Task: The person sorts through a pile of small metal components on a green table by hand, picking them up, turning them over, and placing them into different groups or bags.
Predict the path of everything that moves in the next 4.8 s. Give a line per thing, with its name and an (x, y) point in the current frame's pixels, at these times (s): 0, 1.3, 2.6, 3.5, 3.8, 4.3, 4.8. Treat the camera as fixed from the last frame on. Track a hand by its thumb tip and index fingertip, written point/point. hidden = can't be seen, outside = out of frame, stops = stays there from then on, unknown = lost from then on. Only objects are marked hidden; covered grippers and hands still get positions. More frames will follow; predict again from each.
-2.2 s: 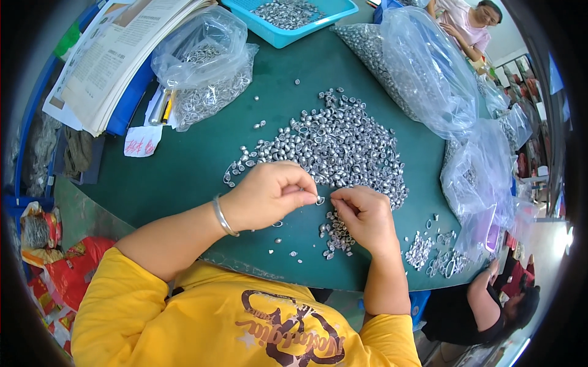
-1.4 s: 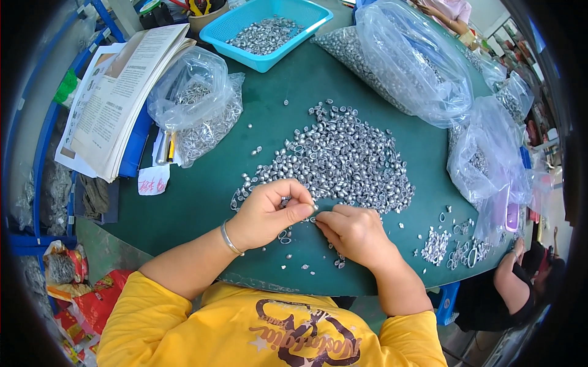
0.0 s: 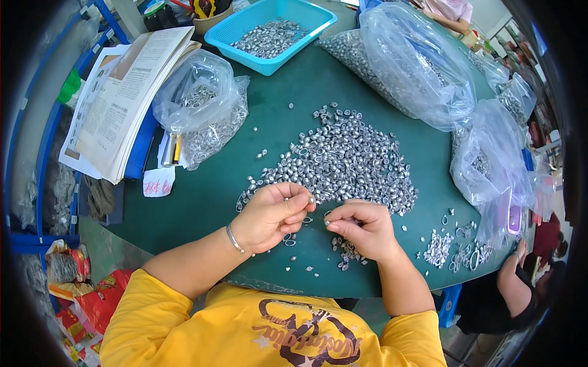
handful of small silver metal pieces: hidden hidden hidden (344, 217) (346, 214) (348, 208) (351, 203)
small oval metal ring: (328, 217) hidden hidden (307, 218) stops
left hand: (303, 196)/(307, 198) (285, 231)/(287, 228) (264, 214)/(265, 208) (282, 217)/(283, 213) (282, 215)/(282, 210) (281, 206)/(281, 202) (266, 192)/(265, 195)
right hand: (330, 227)/(329, 221) (295, 229)/(293, 222) (303, 224)/(302, 219) (336, 202)/(329, 202) (300, 211)/(300, 207) (303, 212)/(304, 206) (363, 176)/(359, 192)

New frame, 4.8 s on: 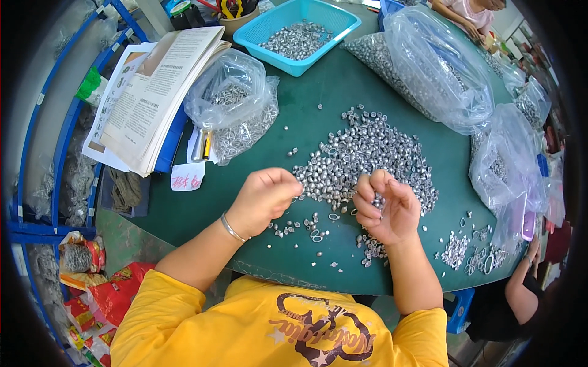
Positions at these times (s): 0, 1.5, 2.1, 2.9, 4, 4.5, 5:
left hand: (297, 187)/(296, 191) (325, 198)/(328, 193) (304, 172)/(307, 175) (306, 213)/(306, 209) (304, 183)/(296, 193) (301, 202)/(301, 196) (282, 186)/(285, 190)
right hand: (390, 175)/(386, 190) (343, 208)/(345, 205) (338, 203)/(339, 199) (339, 204)/(340, 200) (332, 225)/(334, 223) (329, 221)/(330, 215) (320, 224)/(317, 218)

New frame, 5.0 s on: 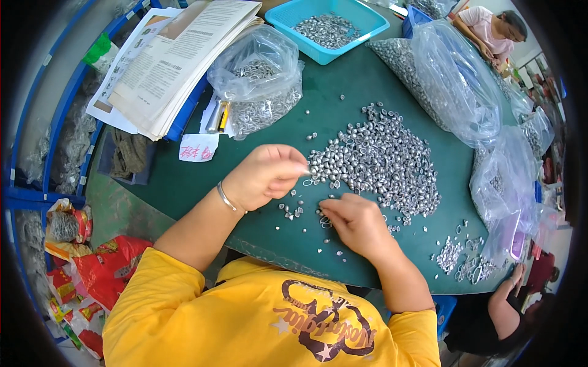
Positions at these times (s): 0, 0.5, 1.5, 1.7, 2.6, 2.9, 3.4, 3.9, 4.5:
handful of small silver metal pieces: hidden hidden hidden (265, 186) (224, 220) hidden hidden hidden hidden
left hand: (300, 168)/(302, 173) (300, 203)/(302, 197) (304, 193)/(303, 187) (282, 175)/(286, 176) (229, 201)/(235, 207) (271, 210)/(273, 204) (264, 196)/(268, 196) (283, 209)/(286, 206) (285, 220)/(289, 214)
right hand: (329, 212)/(327, 205) (364, 196)/(358, 203) (334, 199)/(335, 195) (361, 208)/(360, 208) (306, 218)/(303, 212) (331, 187)/(325, 193) (360, 183)/(361, 191) (330, 200)/(329, 205) (336, 242)/(334, 237)

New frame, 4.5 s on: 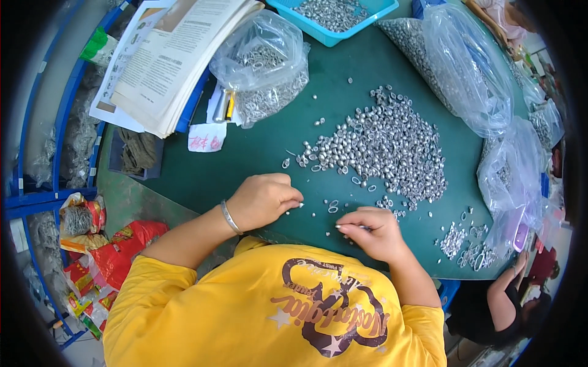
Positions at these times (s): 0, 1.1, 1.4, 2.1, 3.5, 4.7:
left hand: (295, 205)/(298, 199) (280, 143)/(278, 139) (291, 160)/(288, 153) (285, 144)/(284, 137) (301, 146)/(304, 139) (358, 161)/(360, 157)
right hand: (343, 226)/(341, 222) (313, 166)/(311, 159) (315, 164)/(315, 162) (312, 142)/(311, 138) (323, 125)/(321, 122) (334, 144)/(319, 139)

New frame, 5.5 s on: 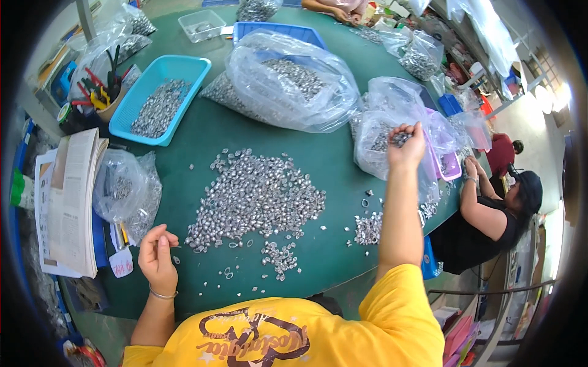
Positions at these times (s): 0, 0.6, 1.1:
left hand: (164, 237)/(165, 226) (194, 269)/(184, 245) (232, 265)/(231, 260)
right hand: (421, 123)/(411, 130) (316, 273)/(303, 238) (260, 241)/(256, 237)

